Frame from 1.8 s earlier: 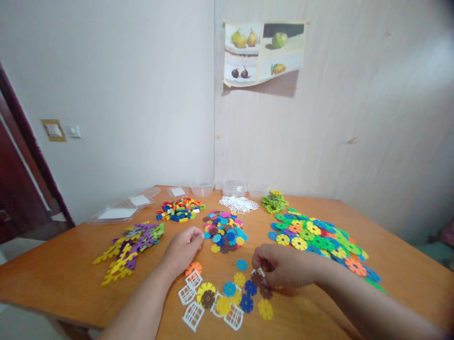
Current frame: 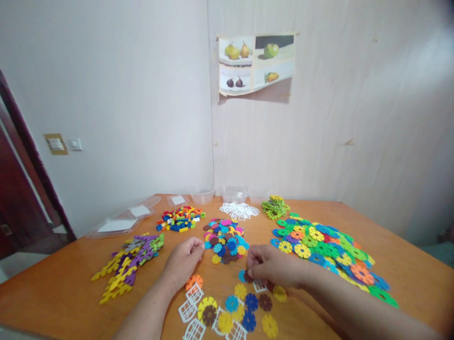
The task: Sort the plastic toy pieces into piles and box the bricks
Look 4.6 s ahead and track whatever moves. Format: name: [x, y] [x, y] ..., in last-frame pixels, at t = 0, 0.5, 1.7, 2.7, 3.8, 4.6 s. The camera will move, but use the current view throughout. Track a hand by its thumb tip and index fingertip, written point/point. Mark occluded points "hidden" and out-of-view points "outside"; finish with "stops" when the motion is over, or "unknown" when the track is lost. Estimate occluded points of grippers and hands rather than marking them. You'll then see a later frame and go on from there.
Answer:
brown flower disc: [249, 276] [243, 264] hidden hidden hidden hidden
small yellow flower disc: [225, 323] [225, 323] [235, 314] hidden hidden hidden
small yellow flower disc: [238, 312] [238, 312] hidden [234, 297] hidden hidden
right hand: [251, 276]/[251, 270] [253, 285]/[248, 275] [244, 307]/[237, 301] [239, 295]/[240, 288] [243, 277]/[242, 269] [245, 259]/[243, 254]

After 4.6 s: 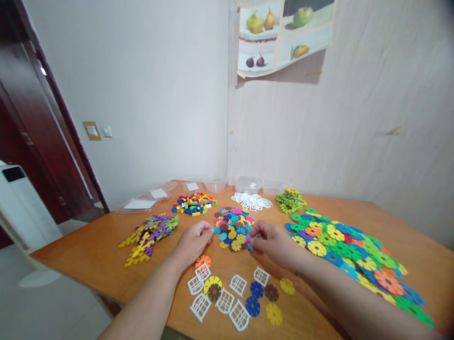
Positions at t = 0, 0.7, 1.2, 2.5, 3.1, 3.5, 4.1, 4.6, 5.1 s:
brown flower disc: [272, 293] [272, 293] [272, 293] [272, 293] [272, 293] [272, 293] [263, 276] [257, 264] hidden
small yellow flower disc: [274, 314] [274, 314] [274, 314] [275, 317] [265, 296] hidden hidden hidden hidden
right hand: [253, 247]/[251, 242] [266, 296]/[260, 284] [261, 283]/[257, 277] [285, 312]/[275, 304] [276, 300]/[267, 290] [260, 257]/[260, 253] [279, 297]/[279, 295] [259, 272]/[259, 266] [277, 273]/[274, 268]

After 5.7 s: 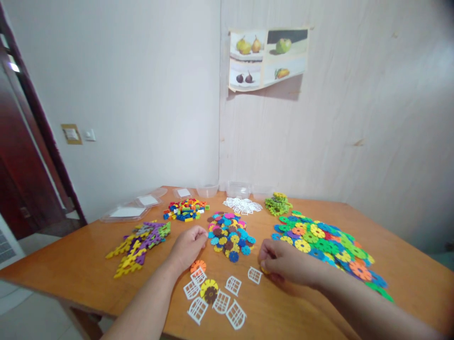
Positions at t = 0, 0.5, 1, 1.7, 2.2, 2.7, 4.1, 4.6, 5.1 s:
white window piece: [236, 315] [236, 315] [236, 315] [236, 315] [236, 315] [236, 315] [242, 304] hidden hidden
white window piece: [255, 275] [255, 275] [254, 277] [244, 248] hidden hidden hidden hidden hidden
right hand: [268, 270]/[266, 263] [254, 255]/[252, 250] [260, 285]/[257, 274] [250, 256]/[247, 254] [245, 295]/[237, 283] [248, 298]/[242, 282] [245, 317]/[243, 300] [255, 215]/[259, 208] [225, 300]/[226, 295]

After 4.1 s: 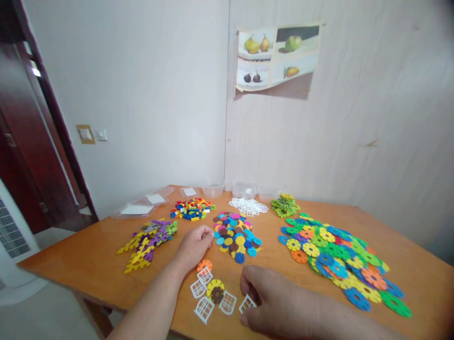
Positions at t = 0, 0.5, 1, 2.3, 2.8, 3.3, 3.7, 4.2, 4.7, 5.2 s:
white window piece: hidden hidden hidden hidden hidden [230, 295] [230, 295] [231, 294] [236, 295] [246, 210]
large yellow flower disc: [216, 289] [216, 289] [216, 289] [216, 289] [215, 285] [309, 231] hidden hidden hidden hidden
right hand: [251, 320]/[249, 302] [261, 216]/[266, 210] [231, 301]/[232, 296] [215, 300]/[224, 287] [222, 289]/[219, 276] [311, 230]/[308, 230] [267, 258]/[267, 260] [235, 305]/[232, 290] [238, 311]/[239, 294] [252, 215]/[253, 209]

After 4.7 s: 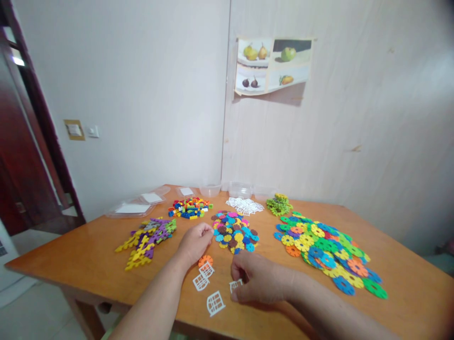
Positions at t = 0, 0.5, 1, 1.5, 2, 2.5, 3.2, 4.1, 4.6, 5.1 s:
large orange flower disc: [206, 262] [206, 262] [206, 262] [206, 262] [206, 262] [209, 264] [258, 232] hidden hidden hidden
white window piece: [201, 282] [201, 282] [201, 282] [201, 282] [201, 282] [201, 282] [201, 282] [201, 282] [203, 278] [214, 264]
white window piece: [236, 287] [245, 208] hidden hidden hidden hidden hidden hidden hidden hidden
left hand: [213, 232]/[211, 239] [213, 231]/[211, 238] [212, 232]/[212, 236] [212, 231]/[212, 236] [212, 231]/[211, 237] [212, 232]/[211, 238] [212, 231]/[211, 237] [203, 229]/[202, 234] [202, 281]/[197, 275] [210, 265]/[209, 261]
right hand: [240, 301]/[239, 285] [250, 213]/[251, 207] [220, 265]/[218, 266] [213, 264]/[216, 266] [246, 214]/[247, 214] [214, 273]/[217, 272] [266, 227]/[269, 238] [269, 271]/[272, 280] [269, 271]/[273, 281] [269, 269]/[270, 277]

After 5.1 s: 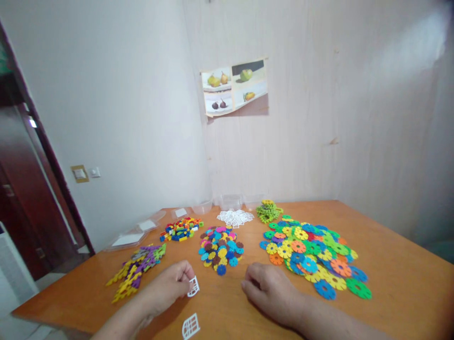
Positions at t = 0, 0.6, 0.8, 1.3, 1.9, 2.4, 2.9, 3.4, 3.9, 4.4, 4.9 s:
white window piece: [191, 327] [192, 326] [193, 326] [194, 325] [205, 280] hidden hidden hidden hidden hidden hidden
left hand: [193, 287]/[193, 284] [224, 215]/[222, 214] [221, 236]/[218, 237] [190, 334]/[188, 317] [206, 281]/[206, 276] [224, 210]/[220, 210] [228, 222]/[228, 228] [231, 227]/[231, 231] [230, 234]/[231, 236] [225, 226]/[226, 231] [202, 220]/[207, 226]

